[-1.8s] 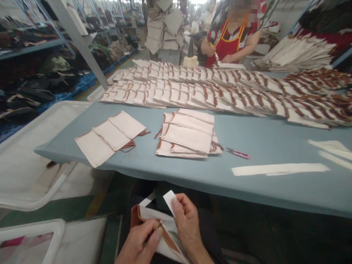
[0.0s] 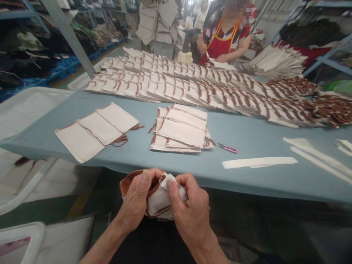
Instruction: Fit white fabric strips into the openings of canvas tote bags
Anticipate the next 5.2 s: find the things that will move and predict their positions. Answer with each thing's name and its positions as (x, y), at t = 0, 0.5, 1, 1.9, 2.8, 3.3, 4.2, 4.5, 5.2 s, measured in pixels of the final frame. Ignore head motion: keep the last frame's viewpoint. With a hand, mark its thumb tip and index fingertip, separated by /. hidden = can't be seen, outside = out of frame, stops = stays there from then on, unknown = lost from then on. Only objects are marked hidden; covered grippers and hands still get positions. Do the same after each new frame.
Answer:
cream canvas bag with brown trim: (158, 199) (160, 202) (159, 209) (164, 206) (153, 196) (149, 232) (171, 231) (173, 234) (165, 231)
white fabric strip: (169, 182) (169, 186) (167, 197) (171, 210) (166, 200) (169, 239) (161, 244) (162, 244) (164, 246)
right hand: (172, 180)/(174, 191) (171, 182)/(174, 193) (162, 187)/(171, 194) (162, 189)/(168, 195) (167, 180)/(163, 188) (164, 200)/(157, 177) (163, 212)/(174, 209) (164, 202)/(173, 206) (178, 204)/(172, 209)

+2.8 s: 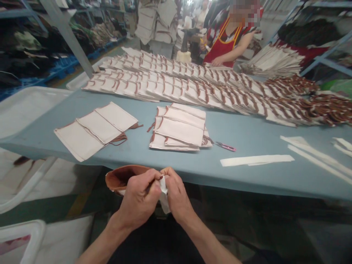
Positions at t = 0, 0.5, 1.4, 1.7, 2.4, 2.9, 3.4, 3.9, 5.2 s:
cream canvas bag with brown trim: (151, 192) (147, 224) (168, 224) (170, 226) (163, 225) (173, 225) (181, 219) (176, 230) hidden
white fabric strip: (164, 197) (166, 231) (158, 236) (159, 236) (161, 239) (169, 238) (169, 229) (159, 245) hidden
left hand: (157, 180)/(161, 190) (155, 191)/(165, 202) (147, 197)/(162, 203) (151, 199)/(167, 204) (154, 196)/(153, 204) (177, 189)/(157, 205) (179, 186)/(156, 201) (166, 206)/(148, 212) unknown
right hand: (166, 177)/(162, 184) (162, 194)/(154, 173) (160, 206)/(171, 203) (162, 197)/(170, 201) (176, 199)/(170, 204) (182, 198)/(187, 206) (176, 191)/(184, 204) (177, 202)/(180, 217) (140, 175)/(147, 183)

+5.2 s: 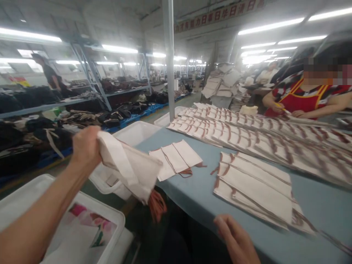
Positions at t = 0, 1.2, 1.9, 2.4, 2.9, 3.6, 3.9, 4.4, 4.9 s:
cream canvas bag with brown trim: (175, 158) (173, 159) (191, 185) (232, 224) outside outside outside outside outside

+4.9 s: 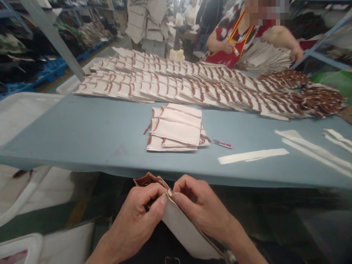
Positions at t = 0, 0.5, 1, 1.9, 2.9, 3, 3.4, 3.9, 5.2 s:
cream canvas bag with brown trim: (179, 221) (176, 218) (174, 224) (163, 214) (158, 224) (157, 225) (155, 210) (159, 211) (211, 192)
left hand: (165, 193)/(169, 213) (166, 192)/(169, 210) (170, 199)/(167, 215) (170, 206)/(175, 222) (161, 202)/(151, 223) (161, 204)/(154, 225) (161, 208)/(158, 228) (162, 205)/(157, 221) (205, 180)/(200, 194)
right hand: (170, 194)/(175, 200) (175, 194)/(177, 203) (173, 201)/(175, 209) (173, 198)/(171, 201) (164, 216)/(167, 225) (163, 216)/(168, 225) (163, 212)/(171, 218) (157, 218)/(170, 217) (222, 172)/(221, 171)

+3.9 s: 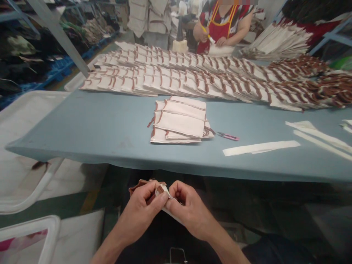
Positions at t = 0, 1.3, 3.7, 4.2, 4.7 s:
cream canvas bag with brown trim: (162, 197) (213, 180) (208, 176) (204, 177) (179, 197)
white fabric strip: (261, 147) (261, 147) (252, 142) (239, 141) (175, 170)
left hand: (165, 191)/(160, 205) (208, 169)/(203, 182) (215, 157)/(213, 153) (202, 148)/(198, 136) (177, 167)/(179, 170)
right hand: (160, 202)/(173, 202) (226, 162)/(224, 162) unknown

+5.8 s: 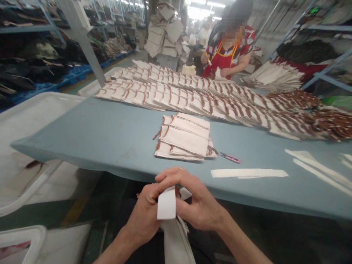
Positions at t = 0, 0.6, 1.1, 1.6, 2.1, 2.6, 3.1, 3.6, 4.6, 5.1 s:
cream canvas bag with brown trim: (174, 235) (175, 235) (170, 221) (168, 221) (170, 220) (173, 221) (171, 225) (172, 225) (175, 213) (167, 211)
white fabric strip: (167, 202) (186, 187) (188, 218) (174, 207) (177, 211) (190, 215) (181, 209) (178, 209) (182, 209) (178, 213)
left hand: (182, 196)/(174, 210) (171, 207)/(166, 217) (174, 199)/(175, 216) (170, 198)/(174, 214) (173, 201)/(176, 216) (172, 195)/(173, 211) (172, 197)/(166, 223) (174, 197)/(163, 219) (177, 207)/(178, 217) (171, 209)/(179, 216)
right hand: (168, 197)/(158, 195) (188, 182)/(179, 195) (191, 198)/(189, 211) (179, 203)/(178, 203) (180, 207)/(182, 214) (193, 210)/(199, 226) (182, 206)/(188, 216) (181, 209)/(187, 215) (181, 207)/(187, 214) (176, 203)/(180, 211)

